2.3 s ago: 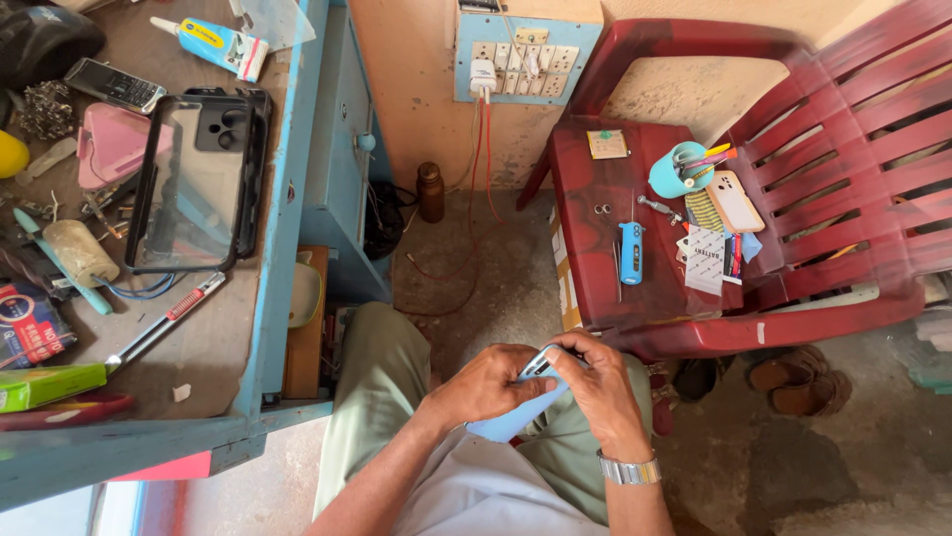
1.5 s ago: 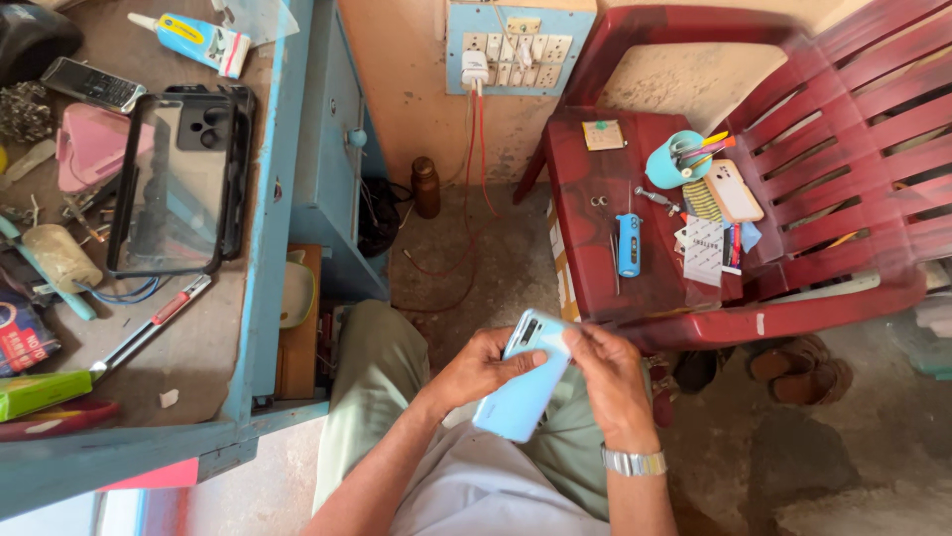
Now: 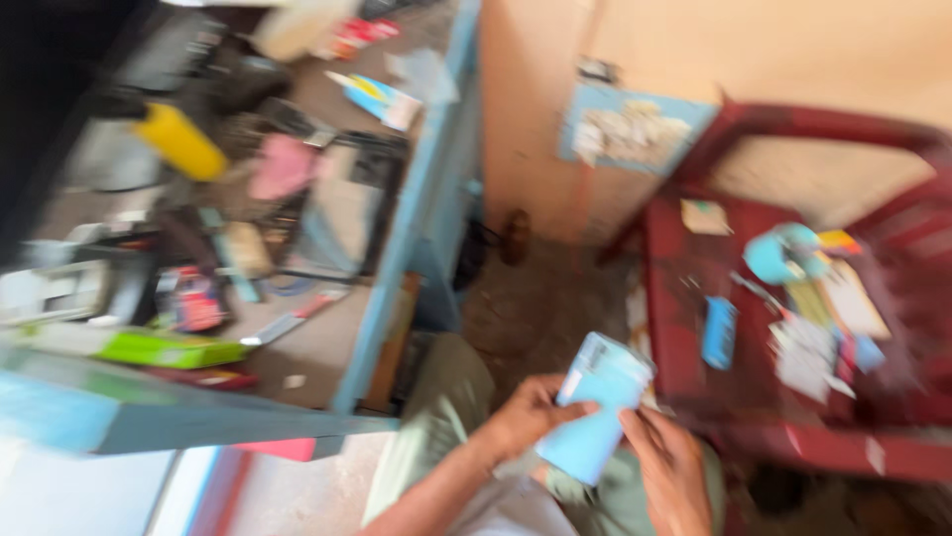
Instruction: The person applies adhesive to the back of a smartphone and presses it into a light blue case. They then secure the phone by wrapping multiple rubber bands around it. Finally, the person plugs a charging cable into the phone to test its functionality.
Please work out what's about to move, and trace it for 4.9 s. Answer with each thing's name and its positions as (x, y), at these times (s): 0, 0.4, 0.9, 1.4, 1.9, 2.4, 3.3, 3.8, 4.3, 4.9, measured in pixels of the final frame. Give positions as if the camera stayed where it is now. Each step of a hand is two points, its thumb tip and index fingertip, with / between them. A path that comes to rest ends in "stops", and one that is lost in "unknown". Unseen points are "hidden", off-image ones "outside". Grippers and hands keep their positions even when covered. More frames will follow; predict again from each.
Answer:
light blue smartphone: (593, 408) (620, 404) (617, 410) (570, 339) (572, 333) (562, 344) (587, 406) (589, 390) (569, 379) (570, 385)
red rubber band: hidden hidden hidden hidden hidden (537, 178) (597, 393) (603, 393) (575, 382) (581, 387)
red rubber band: hidden hidden hidden hidden hidden (530, 176) (599, 395) (605, 395) (613, 396) (749, 356)
left hand: (593, 408)/(600, 400) (587, 427)/(606, 391) (598, 419)/(608, 415) (565, 342)/(578, 337) (568, 335)/(575, 343) (561, 342)/(551, 304) (588, 399)/(594, 404) (593, 411)/(594, 398) (571, 394)/(572, 390) (571, 394)/(571, 393)
right hand: (628, 417)/(619, 408) (649, 399)/(631, 393) (625, 374)/(630, 373) (418, 48)/(425, 45) (402, 39)/(413, 39) (551, 181)/(552, 206) (603, 404)/(605, 397) (611, 401)/(602, 398) (629, 395)/(620, 400) (740, 356)/(739, 355)

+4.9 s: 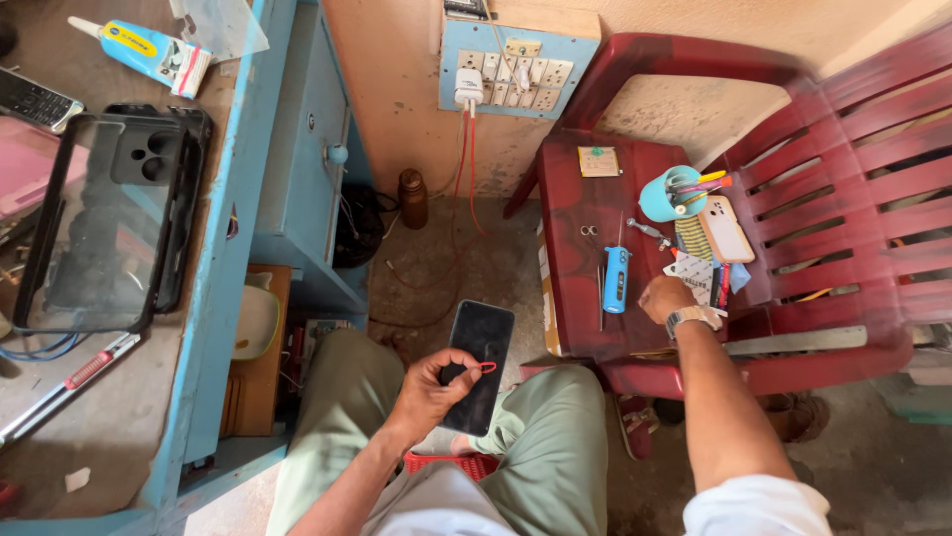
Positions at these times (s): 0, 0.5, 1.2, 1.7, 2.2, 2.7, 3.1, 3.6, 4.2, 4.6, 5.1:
light blue smartphone: (474, 366) (474, 360) (493, 378) (503, 406) (509, 420) (497, 405) (489, 405) (478, 371) (516, 437) (531, 441) (517, 437)
red rubber band: (486, 366) (488, 362) (501, 385) (534, 403) (528, 411) (563, 378) (560, 380) (518, 411) (534, 441) (533, 439) (509, 433)
red rubber band: (644, 301) (639, 309) (630, 325) stops
left hand: (476, 375)/(476, 373) (475, 369)/(474, 368) (490, 392)/(494, 383) (498, 431)/(513, 396) (482, 439)/(508, 405) (491, 401)/(504, 382) (484, 397)/(500, 375) (467, 372)/(457, 332) (502, 446)/(509, 429) (515, 455)/(533, 410) (503, 460)/(521, 425)
right hand: (637, 300)/(636, 300) (625, 288)/(617, 283) (524, 406)/(508, 385) (528, 419)/(539, 385) (522, 430)/(530, 402) (563, 420)/(577, 381) (557, 424)/(572, 381) (513, 421)/(528, 403) (534, 458)/(549, 428) (509, 458)/(512, 437) (531, 449)/(520, 445)

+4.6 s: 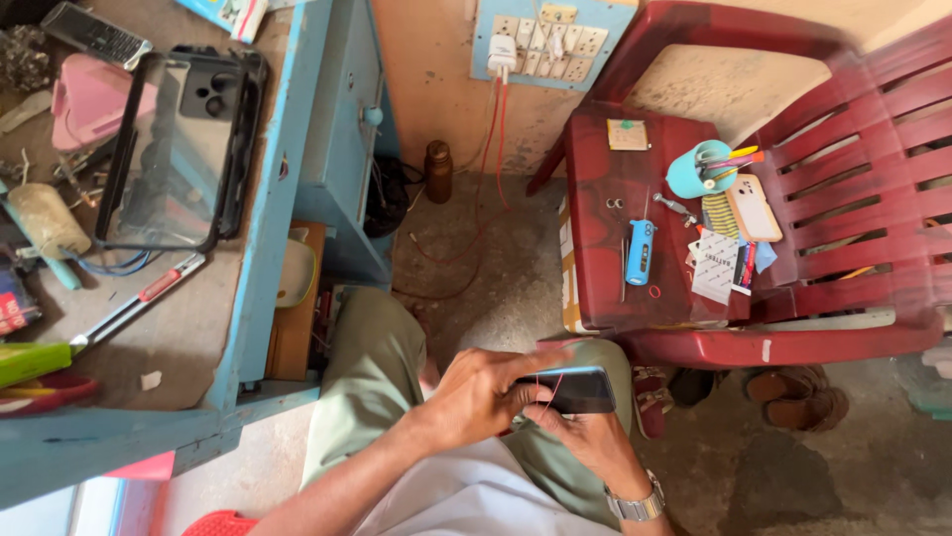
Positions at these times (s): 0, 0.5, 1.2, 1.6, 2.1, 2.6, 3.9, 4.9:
light blue smartphone: (553, 392) (539, 388) (507, 358) (515, 362) (518, 385) (530, 388) (541, 350) (507, 349)
red rubber band: (555, 390) (531, 384) (538, 378) (497, 387) (527, 390) (534, 390) (547, 336) (517, 345)
left hand: (539, 399)/(557, 358) (528, 401)/(545, 373) (510, 372)/(510, 377) (515, 382)/(511, 367) (518, 410)/(521, 396) (503, 415)/(515, 381) (541, 370)/(510, 297) (504, 331)/(502, 313)
right hand: (530, 410)/(533, 392) (552, 403)/(540, 400) (683, 402)/(677, 429) (503, 426)/(501, 412) (639, 388)/(617, 384) (539, 401)/(542, 388) (567, 361)/(576, 340) (562, 351)/(563, 346)

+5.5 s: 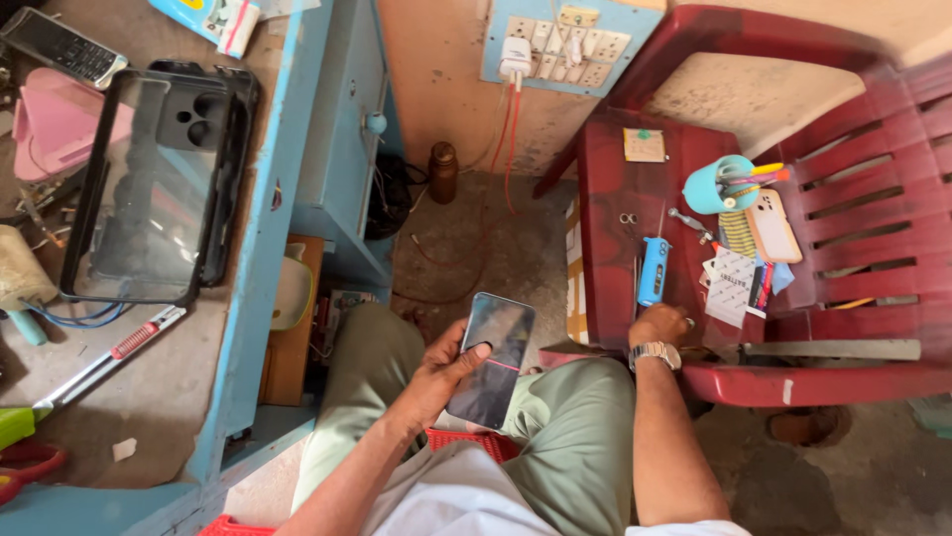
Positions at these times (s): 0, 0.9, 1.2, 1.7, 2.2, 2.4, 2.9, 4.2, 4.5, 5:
light blue smartphone: (489, 360) (486, 359) (488, 356) (504, 379) (522, 409) (533, 435) (521, 448) (480, 417) (504, 438) (521, 439)
red rubber band: hidden hidden (615, 333) (519, 391) (570, 419) (560, 432) (535, 466) hidden (539, 438) (570, 460)
left hand: (485, 348)/(492, 329) (483, 344)/(493, 324) (490, 348)/(481, 296) (514, 377)/(519, 371) (519, 419)/(534, 362) (511, 447)/(556, 383) (516, 475)/(539, 442) (523, 429)/(538, 412) (537, 437)/(539, 421) (532, 457)/(557, 426)
right hand: (654, 310)/(661, 309) (654, 313)/(655, 308) (621, 316)/(620, 310) (530, 388)/(537, 370) (567, 412)/(566, 383) (539, 456)/(560, 412) (546, 455)/(544, 466) (567, 445)/(555, 426) (573, 442)/(575, 453) (591, 446)/(567, 397)

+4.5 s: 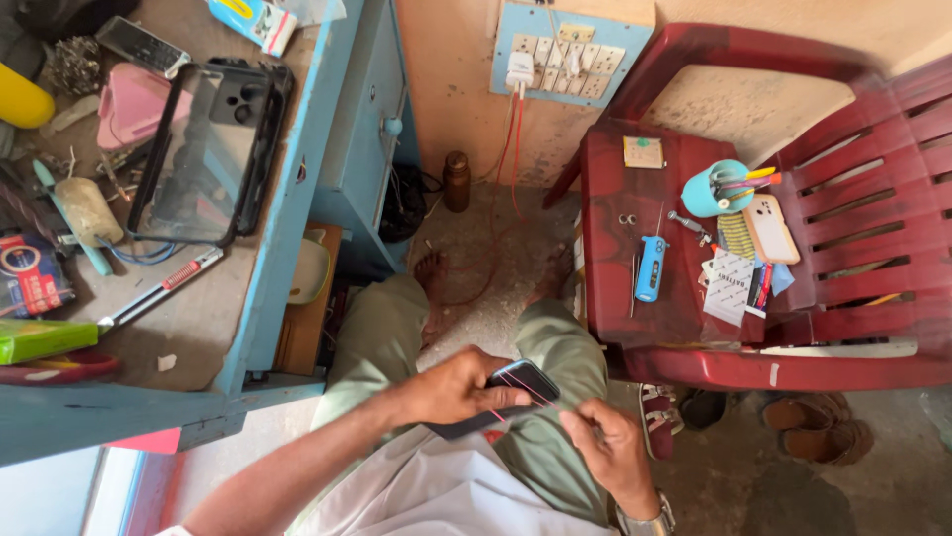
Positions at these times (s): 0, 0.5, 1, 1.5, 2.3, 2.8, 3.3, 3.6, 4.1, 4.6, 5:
light blue smartphone: (494, 399) (509, 398) (482, 407) (503, 390) (509, 337) (504, 315) (515, 315) (505, 326) (514, 378) (515, 400) (521, 419)
red rubber band: hidden hidden hidden (500, 394) (516, 348) (513, 342) (510, 337) (511, 335) hidden hidden hidden
red rubber band: (524, 393) (544, 404) (517, 374) (492, 346) (489, 374) (489, 371) (489, 367) (489, 365) (490, 420) (477, 433) (467, 444)
yellow rubber band: hidden hidden hidden hidden outside outside outside (489, 193) (521, 381) (564, 431) (541, 427)
left hand: (523, 396)/(528, 386) (518, 414)/(542, 386) (501, 416)/(508, 402) (490, 346)/(504, 352) (509, 344)/(521, 330) (503, 331)/(517, 316) (508, 333)/(519, 319) (504, 326)/(506, 287) (519, 390)/(521, 380) (498, 423)/(526, 391) (496, 439)/(545, 396)
right hand: (563, 414)/(565, 426) (575, 409)/(556, 368) (536, 413)/(537, 390) (528, 429)/(524, 410) (410, 137)/(419, 124) outside outside (523, 211)/(527, 202) (530, 386)/(540, 375) (563, 437)/(551, 415) (542, 429)/(560, 395)

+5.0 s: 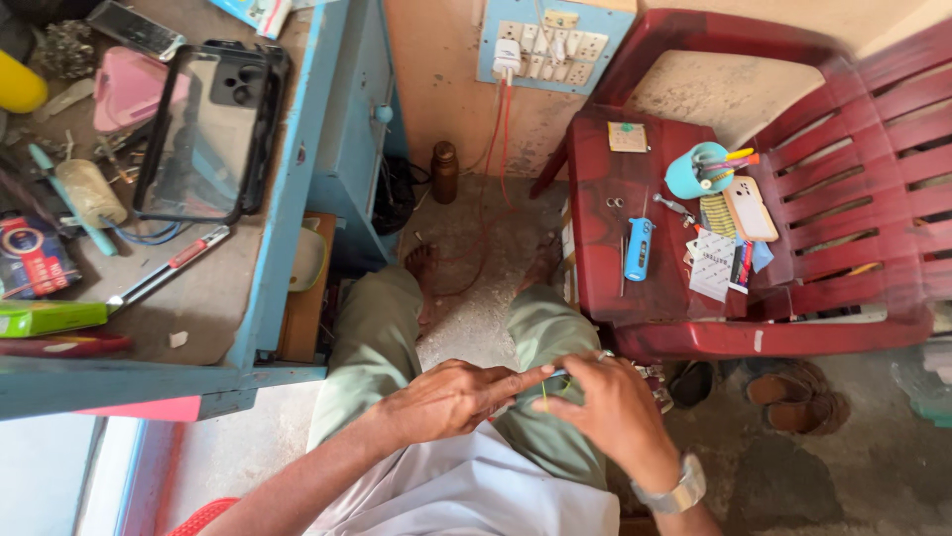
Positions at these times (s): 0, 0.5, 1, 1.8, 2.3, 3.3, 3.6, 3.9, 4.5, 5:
light blue smartphone: (524, 390) (499, 399) (500, 405) (487, 385) (505, 411) (484, 368) (470, 371) (479, 366) (489, 369) (504, 378)
red rubber band: hidden (499, 411) (496, 417) (502, 424) (506, 430) (480, 384) (475, 374) (482, 366) (489, 370) (505, 378)
red rubber band: (471, 418) (458, 432) (459, 433) (470, 441) (479, 447) (466, 426) (463, 422) (475, 414) (486, 416) (514, 427)
yellow rubber band: (544, 393) (540, 378) (522, 371) (529, 389) (534, 401) (503, 356) (482, 316) (482, 312) (489, 315) (486, 324)
left hand: (501, 409)/(547, 363) (501, 389)/(524, 347) (531, 390)/(541, 407) (489, 395)/(516, 369) (524, 409)/(532, 408) (495, 378)/(485, 363) (482, 326)/(494, 335) (476, 317)/(491, 321) (486, 339)/(476, 285) (470, 397)/(475, 298)
right hand: (543, 400)/(559, 367) (569, 400)/(560, 417) (545, 402)/(541, 412) (525, 407)/(516, 391) (611, 416)/(612, 429) (538, 395)/(542, 363) (527, 416)/(522, 391) (496, 417)/(517, 371) (513, 409)/(529, 361) (532, 406)/(535, 372)

